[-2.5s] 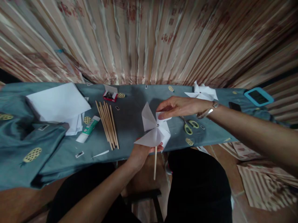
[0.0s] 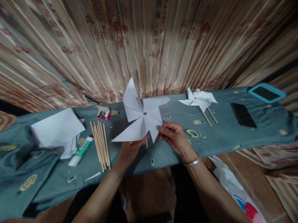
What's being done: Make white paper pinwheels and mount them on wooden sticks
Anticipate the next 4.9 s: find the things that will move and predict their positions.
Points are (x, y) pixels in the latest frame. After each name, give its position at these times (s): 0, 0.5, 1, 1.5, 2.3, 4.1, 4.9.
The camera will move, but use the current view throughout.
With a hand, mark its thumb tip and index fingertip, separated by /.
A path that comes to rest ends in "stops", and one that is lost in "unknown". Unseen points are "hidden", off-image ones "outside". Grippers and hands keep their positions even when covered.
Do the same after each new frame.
white paper pinwheel on a wooden stick: (145, 114) (145, 111) (149, 114) (153, 116) (157, 118) (169, 134) (175, 162)
left hand: (149, 137)/(148, 135) (149, 136)/(149, 132) (151, 138)/(148, 137) (149, 139)/(146, 138) (153, 141)/(150, 142) (149, 147)/(150, 145) (137, 158)/(147, 154)
right hand: (158, 127)/(160, 131) (155, 131)/(154, 136) (162, 126)/(162, 126) (164, 129)/(162, 127) (163, 127)/(160, 127) (180, 142)/(182, 120) unknown

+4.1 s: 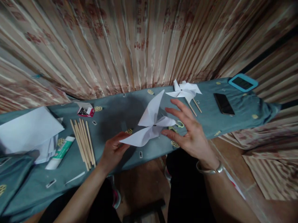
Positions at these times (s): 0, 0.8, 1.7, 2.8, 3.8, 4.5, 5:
white paper pinwheel on a wooden stick: (154, 126) (159, 152) (153, 162) (136, 116) (141, 116) (138, 113) (137, 111)
left hand: (134, 141)/(135, 139) (121, 153)/(131, 148) (113, 164)/(126, 153) (125, 143)/(127, 137) (126, 145)/(125, 137) (130, 142)/(128, 137) (128, 142)/(126, 136)

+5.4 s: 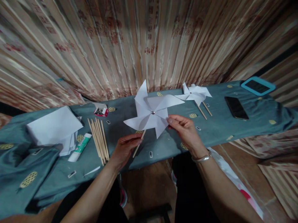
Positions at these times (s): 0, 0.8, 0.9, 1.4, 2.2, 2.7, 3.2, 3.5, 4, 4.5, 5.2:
white paper pinwheel on a wooden stick: (153, 113) (150, 113) (150, 113) (148, 111) (151, 114) (149, 114) (150, 114) (148, 113) (150, 113) (149, 114) (137, 107)
right hand: (167, 120)/(166, 118) (158, 127)/(157, 127) (156, 128)/(156, 129) (154, 134)/(151, 138) (165, 123)/(165, 123) (155, 129)/(155, 130) (148, 133)/(147, 137) (171, 119)/(169, 121) (163, 123)/(163, 124) (152, 131)/(153, 134) (138, 148)/(138, 149)

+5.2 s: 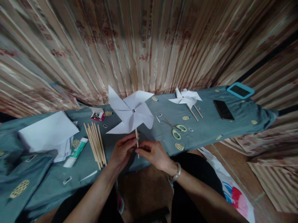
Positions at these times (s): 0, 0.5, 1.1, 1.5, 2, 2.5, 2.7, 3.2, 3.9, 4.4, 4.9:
white paper pinwheel on a wooden stick: (133, 111) (172, 83) (180, 97) stops
square white paper sheet: (49, 131) (49, 131) (49, 131) (49, 131) (49, 131) (49, 131) (49, 131) (52, 136) (78, 135) (141, 141) (139, 142)
left hand: (139, 140)/(137, 135) (136, 140)/(135, 136) (137, 144)/(136, 139) (141, 150)/(142, 148) (141, 157)/(144, 156) (152, 168)/(155, 165) (153, 168)/(158, 164) (152, 170)/(157, 163) (148, 167)/(152, 164) (143, 167)/(148, 157) (135, 158)/(139, 154)
right hand: (135, 150)/(135, 152) (176, 115)/(176, 118) (187, 116)/(189, 117) (178, 119)/(180, 121) unknown

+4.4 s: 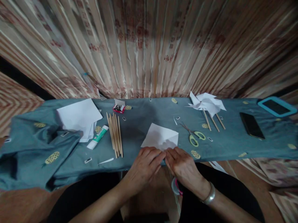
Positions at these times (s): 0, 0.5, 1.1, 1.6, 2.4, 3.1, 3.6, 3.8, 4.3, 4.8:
square white paper sheet: (160, 139) (156, 139) (150, 138) stops
left hand: (160, 164)/(165, 155) (151, 153)/(154, 151) (155, 165)/(158, 149) (155, 169)/(157, 150) (156, 169)/(157, 151) unknown
right hand: (167, 156)/(164, 156) (166, 150)/(162, 147) (158, 134)/(157, 131) (158, 134)/(156, 130) (156, 135)/(152, 132) stops

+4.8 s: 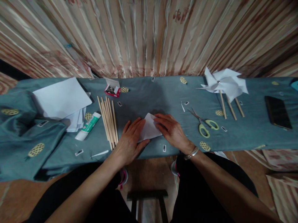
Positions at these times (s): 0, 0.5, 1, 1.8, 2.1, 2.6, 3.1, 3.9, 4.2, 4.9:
square white paper sheet: (149, 128) (149, 127) (148, 129) (147, 129) (148, 129) (149, 132) (150, 133) (155, 132) (162, 126) (158, 127)
left hand: (149, 140)/(147, 122) (144, 130)/(145, 117) (143, 118)/(145, 107) (142, 122)/(144, 107) (142, 123)/(144, 107) (148, 121)/(149, 117) (150, 121)/(152, 121) (154, 121)/(156, 122) (160, 135)/(165, 128) (169, 158)/(169, 137)
right hand: (157, 124)/(151, 121) (156, 124)/(150, 118) (157, 124)/(150, 118) (155, 124)/(149, 118) (156, 124)/(150, 118) (155, 122)/(152, 114) (154, 120)/(150, 119) (157, 120)/(156, 122) (163, 116)/(162, 119) (165, 118)/(162, 119)

